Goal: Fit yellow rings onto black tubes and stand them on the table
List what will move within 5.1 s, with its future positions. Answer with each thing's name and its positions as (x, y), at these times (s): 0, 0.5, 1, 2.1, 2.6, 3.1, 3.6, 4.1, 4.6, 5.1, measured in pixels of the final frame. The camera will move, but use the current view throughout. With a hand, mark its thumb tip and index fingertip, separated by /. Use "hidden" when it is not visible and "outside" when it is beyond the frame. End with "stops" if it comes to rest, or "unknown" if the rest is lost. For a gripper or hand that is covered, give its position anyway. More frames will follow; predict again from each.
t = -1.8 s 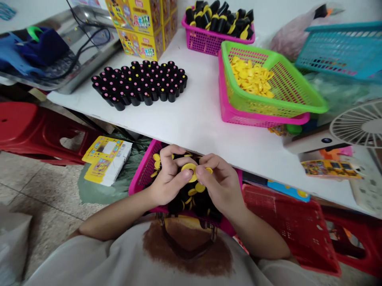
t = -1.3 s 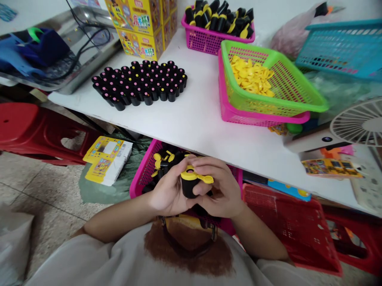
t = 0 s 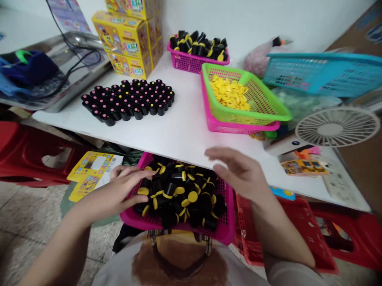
black tube: hidden hidden (177, 138) (178, 184) (184, 199) (193, 213) hidden hidden hidden hidden
yellow ring with flip cap: hidden hidden (253, 67) (180, 181) (184, 187) (192, 203) hidden hidden hidden hidden
left hand: (148, 192)/(155, 175) (158, 113)/(155, 105) (177, 140)/(175, 138) (173, 179)/(171, 173) (184, 172)/(185, 183) (189, 215)/(189, 199) (187, 193)/(188, 167) (154, 102)/(152, 109) (179, 145)/(178, 141) (183, 147)/(182, 141)
right hand: (213, 166)/(208, 152) (212, 102)/(217, 104) (239, 75)/(241, 80) (180, 190)/(182, 172) (189, 196)/(183, 183) (200, 212)/(192, 176) (206, 218)/(197, 171) (250, 105)/(243, 104) (357, 120)/(345, 109) (321, 164)/(336, 167)

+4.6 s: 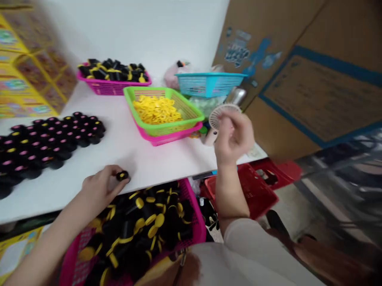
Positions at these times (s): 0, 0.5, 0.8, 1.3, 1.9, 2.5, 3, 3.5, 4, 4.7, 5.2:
black tube: (122, 176) (126, 174) (125, 174) (125, 174) (125, 175) (127, 175) (125, 177) (128, 205) (127, 215) (136, 234) (134, 236)
yellow ring with flip cap: hidden hidden hidden hidden hidden hidden hidden (148, 177) (133, 221) (132, 224) (133, 230)
left hand: (125, 177)/(123, 174) (130, 178)/(129, 171) (130, 178)/(128, 172) (130, 176)/(127, 170) (130, 180)/(126, 169) (133, 178)/(132, 168) (132, 180)/(131, 171) (139, 212)/(129, 198) (133, 227)/(132, 203) (126, 214)/(137, 204) (125, 236)/(125, 214)
right hand: (224, 118)/(219, 111) (239, 141)/(247, 139) (239, 141)/(245, 138) (238, 140)/(244, 137) (238, 141)/(246, 136) (193, 117)/(188, 115) unknown

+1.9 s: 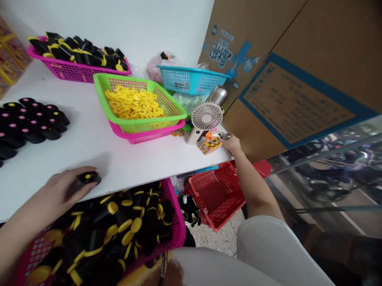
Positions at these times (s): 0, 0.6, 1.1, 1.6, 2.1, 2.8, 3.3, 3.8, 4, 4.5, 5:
black tube: (88, 178) (91, 179) (88, 181) (80, 219) (80, 232) (91, 253) (84, 258) hidden hidden hidden hidden
yellow ring with flip cap: hidden hidden hidden (107, 184) (84, 240) (86, 241) (84, 250) (101, 241) hidden hidden hidden
left hand: (94, 184)/(92, 171) (98, 182)/(99, 170) (97, 185)/(97, 174) (95, 227)/(84, 209) (86, 246)/(90, 214) (77, 231)/(98, 214) (71, 260)/(77, 230) (112, 253)/(104, 238) (92, 265)/(108, 242) (69, 203)/(85, 195) (54, 138)/(48, 128)
right hand: (218, 140)/(226, 136) (170, 115)/(165, 112) unknown

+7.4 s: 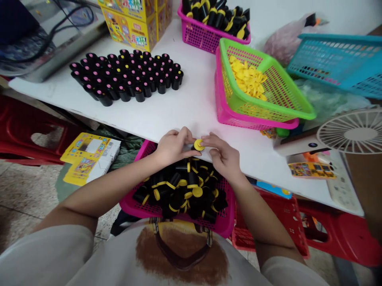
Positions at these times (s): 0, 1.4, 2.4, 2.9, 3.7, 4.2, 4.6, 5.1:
black tube: (195, 146) (198, 147) (205, 162) hidden hidden hidden hidden hidden
yellow ring with flip cap: (199, 145) (202, 144) (214, 161) hidden hidden hidden hidden hidden
yellow ring with flip cap: hidden hidden hidden hidden hidden (211, 137) (200, 139) (200, 138)
left hand: (202, 155)/(191, 138) (200, 153)/(191, 145) (212, 170)/(209, 146) (210, 206)/(223, 187) (179, 85)/(174, 76) (199, 147)/(197, 136) (201, 149)/(197, 130) (200, 141)/(200, 128)
right hand: (209, 147)/(203, 141) (197, 148)/(199, 145) (212, 168)/(209, 149) (271, 99)/(271, 93) (248, 102)/(245, 104) (218, 138)/(212, 135) (206, 147)/(196, 140) (207, 147)/(193, 143)

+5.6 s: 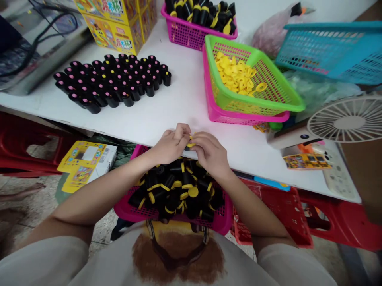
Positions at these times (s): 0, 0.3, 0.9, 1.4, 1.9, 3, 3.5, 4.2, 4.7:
black tube: (189, 143) (190, 144) (190, 144) (192, 151) (194, 159) hidden hidden hidden hidden
yellow ring with flip cap: (190, 143) (191, 141) (193, 142) (190, 142) (198, 153) hidden hidden hidden hidden
black tube: (167, 78) (167, 78) (167, 78) (167, 78) (167, 78) (186, 121) (196, 143) (192, 145) (193, 145)
yellow ring with flip cap: hidden hidden hidden hidden hidden hidden (218, 138) (200, 142) (198, 145)
left hand: (187, 136)/(189, 139) (187, 135)/(189, 136) (188, 135)/(189, 136) (189, 137)/(189, 128) (187, 136)/(188, 126) (170, 78)/(170, 77) (197, 149)/(198, 142) (200, 151)/(197, 139) (200, 151)/(192, 134)
right hand: (194, 144)/(190, 141) (191, 136)/(195, 144) (193, 136)/(194, 136) (190, 148)/(182, 142) (193, 165)/(195, 160) unknown

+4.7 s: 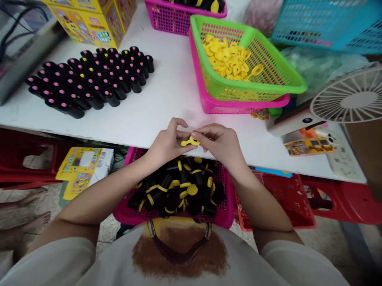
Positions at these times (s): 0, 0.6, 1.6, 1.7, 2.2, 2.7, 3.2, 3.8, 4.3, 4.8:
black tube: (187, 141) (188, 142) (189, 140) (189, 141) (190, 141) (190, 157) (218, 185) hidden hidden hidden
yellow ring with flip cap: (193, 141) (192, 139) (193, 138) (194, 139) (194, 137) (197, 155) (220, 177) hidden hidden hidden
left hand: (195, 147)/(185, 130) (195, 147)/(186, 127) (195, 147)/(185, 126) (195, 147)/(185, 127) (194, 147)/(185, 127) (195, 162)/(197, 144) (209, 173)/(221, 153) (139, 49)/(137, 28) (86, 122)/(49, 106) (108, 121)/(76, 95)
right hand: (190, 132)/(192, 134) (188, 133)/(194, 136) (190, 134)/(191, 132) (189, 135)/(190, 132) (193, 131)/(195, 128) (193, 162)/(196, 150) (217, 188)/(215, 167) (238, 71)/(227, 71) (141, 80)/(145, 75) (133, 81)/(131, 82)

